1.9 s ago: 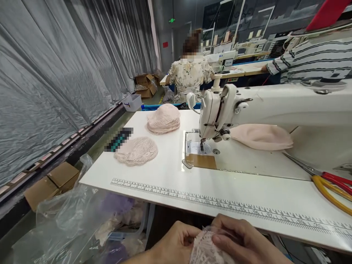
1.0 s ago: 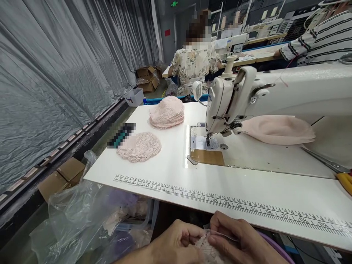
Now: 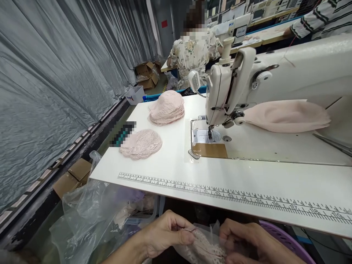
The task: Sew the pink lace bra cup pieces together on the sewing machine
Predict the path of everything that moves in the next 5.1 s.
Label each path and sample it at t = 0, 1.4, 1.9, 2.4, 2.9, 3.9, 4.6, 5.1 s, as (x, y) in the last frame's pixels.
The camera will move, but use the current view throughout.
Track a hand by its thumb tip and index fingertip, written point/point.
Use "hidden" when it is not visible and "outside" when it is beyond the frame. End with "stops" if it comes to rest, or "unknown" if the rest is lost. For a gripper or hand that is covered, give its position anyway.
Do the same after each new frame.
pink lace and mesh bra cup piece: (203, 246) (205, 249) (203, 253) (206, 263) outside (203, 261) (203, 263) (202, 260)
left hand: (199, 240)/(204, 241) (205, 252)/(195, 247) (193, 257)/(185, 249) outside outside/(196, 261) outside/(202, 261) outside outside/(193, 258)

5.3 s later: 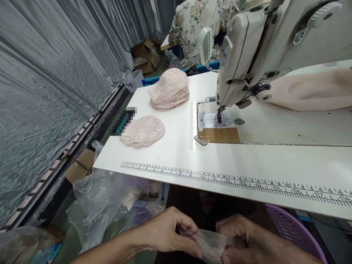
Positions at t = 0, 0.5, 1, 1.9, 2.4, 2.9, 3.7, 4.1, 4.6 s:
pink lace and mesh bra cup piece: (211, 246) (215, 250) (164, 203) (193, 227) (193, 238) (195, 238) (194, 239) (196, 242) (199, 237)
left hand: (209, 259)/(207, 249) (211, 253)/(205, 249) (165, 193)/(161, 200) (182, 228)/(188, 217) (185, 232)/(191, 235) (186, 238)/(193, 239) (184, 235)/(191, 239) (188, 236)/(194, 238) (188, 241)/(192, 245)
right hand: (218, 262)/outside (225, 258)/outside (171, 222)/(162, 206) (198, 219)/(202, 230) (194, 238)/(201, 241) (200, 241)/(207, 237) (202, 246)/(200, 241) (198, 248)/(203, 245) (201, 229)/(214, 231)

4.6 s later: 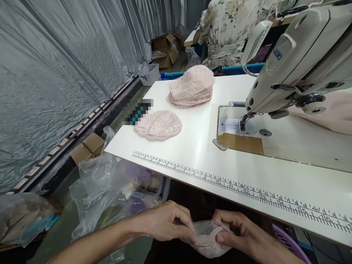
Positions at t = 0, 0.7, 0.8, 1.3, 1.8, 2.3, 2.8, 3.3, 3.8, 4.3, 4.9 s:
pink lace and mesh bra cup piece: (208, 239) (205, 246) (206, 247) (205, 246) (208, 246) (209, 243) (210, 244) (214, 248) (211, 245) (209, 248) (205, 250)
left hand: (197, 240)/(198, 245) (206, 251)/(200, 250) (204, 250)/(201, 251) (204, 241)/(202, 245) (200, 247)/(199, 244) (193, 230)/(197, 244) (194, 254)/(195, 246) (209, 258)/(204, 248) (202, 255)/(196, 244) outside/(197, 248) (199, 261)/(200, 255)
right hand: (213, 232)/(223, 236) (209, 247)/(216, 254) (212, 246)/(218, 256) (212, 247)/(221, 253) (218, 246)/(223, 255) (223, 235)/(231, 251) (219, 240)/(221, 249) (222, 255)/(220, 254) (225, 247)/(224, 250) (219, 246)/(217, 248) (212, 249)/(214, 251)

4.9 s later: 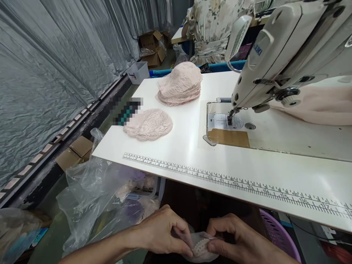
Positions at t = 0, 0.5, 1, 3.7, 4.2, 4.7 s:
pink lace and mesh bra cup piece: (200, 246) (200, 244) (169, 167) hidden hidden hidden
left hand: (195, 258)/(195, 252) (195, 255)/(195, 247) (140, 184)/(161, 180) unknown
right hand: (207, 244)/(209, 246) (201, 237)/(204, 246) (176, 128)/(185, 144) (259, 172)/(250, 155) unknown

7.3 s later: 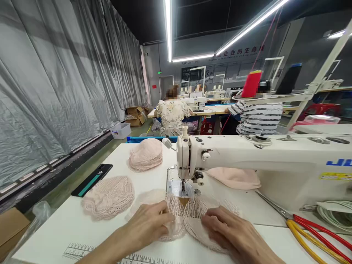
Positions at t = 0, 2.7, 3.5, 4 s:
pink lace and mesh bra cup piece: (208, 224) outside outside outside
left hand: (166, 228)/(178, 227) outside outside outside
right hand: (206, 226)/(198, 222) (292, 259)/(312, 260) (203, 250)/outside (187, 232)/(204, 251)

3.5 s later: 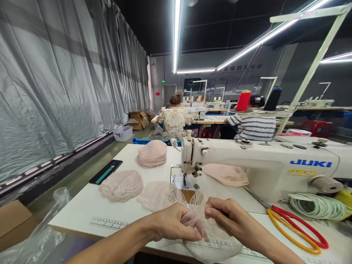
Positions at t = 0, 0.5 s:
pink lace and mesh bra cup piece: (210, 238) (194, 224)
left hand: (203, 241)/(207, 241) (180, 229)/(193, 233)
right hand: (202, 208)/(218, 222) (191, 200)/(202, 215)

